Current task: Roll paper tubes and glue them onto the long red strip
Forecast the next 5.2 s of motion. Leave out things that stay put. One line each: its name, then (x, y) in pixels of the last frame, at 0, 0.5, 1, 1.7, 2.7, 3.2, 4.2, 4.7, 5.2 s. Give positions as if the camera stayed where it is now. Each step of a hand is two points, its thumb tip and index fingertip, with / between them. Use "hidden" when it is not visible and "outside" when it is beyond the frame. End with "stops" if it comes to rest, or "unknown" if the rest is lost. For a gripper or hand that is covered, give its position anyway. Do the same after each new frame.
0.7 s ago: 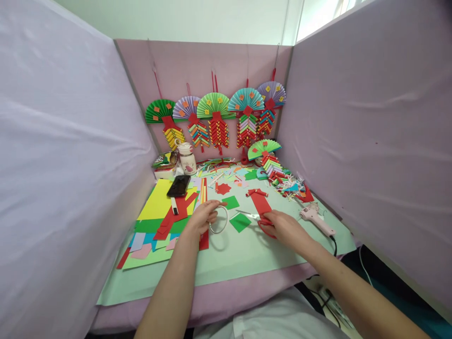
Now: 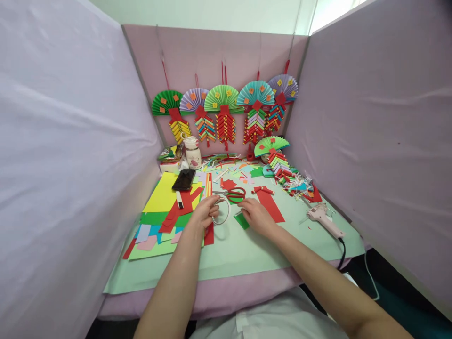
roll of double-sided tape: (220, 209) (225, 215) (235, 235) (239, 238) (234, 234) stops
left hand: (221, 196)/(218, 199) (228, 199)/(225, 201) (244, 218)/(241, 217) (248, 219)/(246, 221) (244, 222)/(239, 225) (243, 223)/(239, 226) (243, 223)/(240, 225) (239, 222)/(236, 225) (237, 221)/(236, 225)
right hand: (241, 207)/(236, 205) (239, 223)/(236, 220) (255, 222)/(249, 220) (254, 218)/(255, 222) (258, 219)/(258, 223) (258, 220)/(258, 223) (255, 225)/(251, 225) (254, 230)/(248, 225) (253, 227)/(245, 221)

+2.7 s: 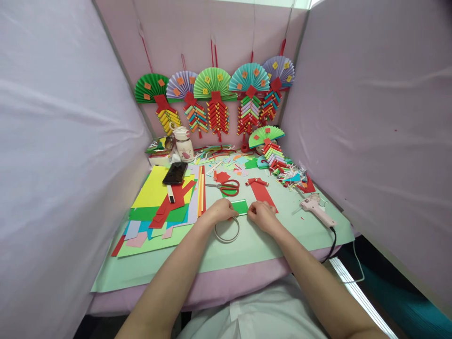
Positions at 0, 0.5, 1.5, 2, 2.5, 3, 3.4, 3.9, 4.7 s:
red-handled scissors: (225, 186) (225, 186) (225, 186) (225, 186) (225, 186) (237, 192) (248, 198) (261, 226) (261, 227)
right hand: (252, 212)/(251, 215) (252, 212)/(251, 215) (248, 217)/(244, 218) (247, 222)/(242, 218) (246, 220)/(238, 214) unknown

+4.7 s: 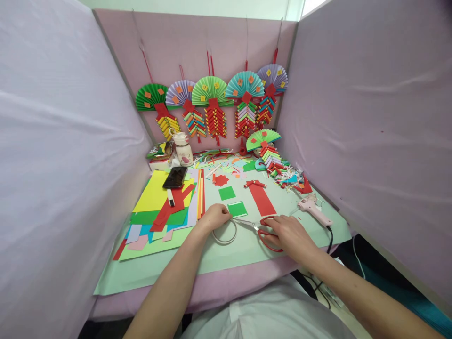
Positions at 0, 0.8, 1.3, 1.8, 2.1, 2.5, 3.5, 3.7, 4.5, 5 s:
red-handled scissors: (258, 228) (253, 226) (254, 226) (255, 231) (236, 196) (225, 191) stops
roll of double-sided tape: (224, 230) (224, 230) (213, 225) (225, 222) (212, 203) (212, 203) (218, 209) (217, 209) (217, 210) (223, 218)
green paper square: (237, 209) (237, 209) (237, 209) (237, 209) (237, 209) (237, 209) (235, 218) stops
left hand: (229, 217)/(228, 221) (230, 216)/(227, 220) (224, 211)/(221, 213) (230, 204)/(228, 208) (210, 191)/(211, 193) (210, 191)/(211, 193) (219, 195)/(218, 200) (218, 195)/(217, 199) (218, 195)/(215, 200) (227, 204)/(226, 204)
right hand: (262, 231)/(262, 224) (258, 229)/(258, 225) (259, 230)/(258, 226) (263, 232)/(259, 228) (241, 199)/(241, 195) (233, 196)/(230, 194) (234, 230)/(238, 214) (237, 226)/(239, 217) (238, 203)/(236, 203) (236, 205)/(233, 208)

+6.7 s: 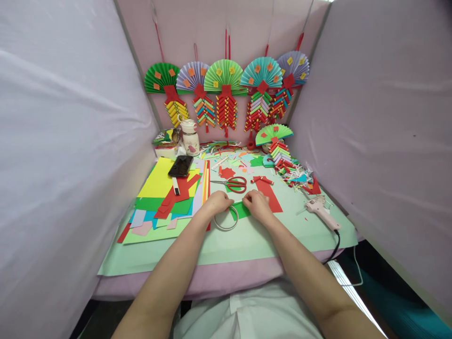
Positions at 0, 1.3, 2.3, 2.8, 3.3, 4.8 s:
red-handled scissors: (231, 184) (231, 184) (231, 184) (231, 184) (227, 182) (248, 214)
left hand: (233, 201)/(228, 209) (230, 205)/(229, 210) (224, 204)/(224, 207) stops
right hand: (245, 198)/(246, 203) (249, 198)/(248, 198) (243, 209)/(238, 207) (240, 211)/(234, 208) (232, 184)/(233, 185) (255, 220)/(252, 214)

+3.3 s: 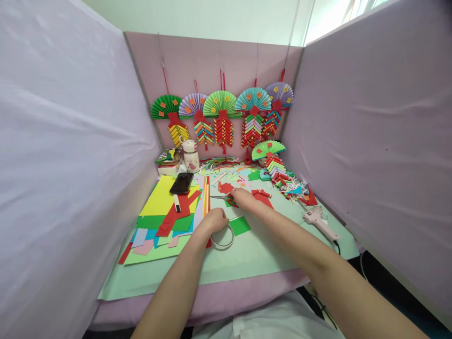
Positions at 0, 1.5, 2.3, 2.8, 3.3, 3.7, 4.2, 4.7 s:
red-handled scissors: (227, 197) (247, 227) (249, 228) (249, 235) (239, 200) (233, 197) stops
roll of double-sided tape: (222, 235) (221, 234) (215, 226) (226, 231) (220, 215) (217, 212) stops
left hand: (224, 221)/(225, 223) (225, 222)/(225, 226) (222, 211)/(222, 214) (236, 217)/(235, 221) (223, 200)/(221, 204) (220, 198)/(217, 202) stops
right hand: (231, 199)/(232, 199) (255, 234)/(252, 228) (257, 235)/(253, 230) (255, 239)/(250, 234) (241, 202)/(240, 200) (239, 213)/(231, 211) (236, 231)/(229, 225) (240, 225)/(244, 218)

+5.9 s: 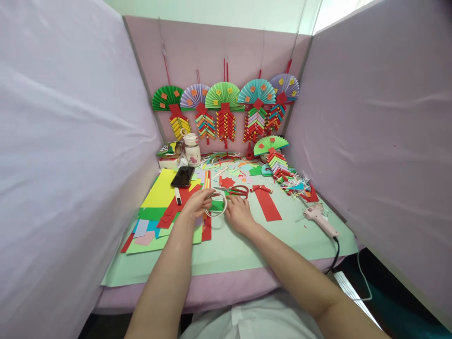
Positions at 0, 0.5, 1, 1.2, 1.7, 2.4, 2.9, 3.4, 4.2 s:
roll of double-sided tape: (215, 202) (214, 214) (216, 215) (218, 213) (218, 212) (231, 231) (228, 231) (227, 236) (226, 231)
green paper square: (232, 193) (230, 195) (241, 224) (242, 230) stops
left hand: (215, 189)/(214, 193) (222, 199)/(217, 202) (221, 199)/(218, 203) (224, 196)/(220, 201) (225, 195)/(223, 201) (243, 217)/(241, 217) (240, 213)/(234, 220) (237, 224)/(234, 225) (239, 214)/(234, 223)
right hand: (225, 207)/(221, 201) (230, 209)/(225, 198) (241, 245)/(237, 238) (248, 242)/(242, 232) (248, 235)/(238, 236) (244, 214)/(243, 220) (251, 215)/(251, 220) (253, 215)/(252, 219) (250, 210)/(249, 215)

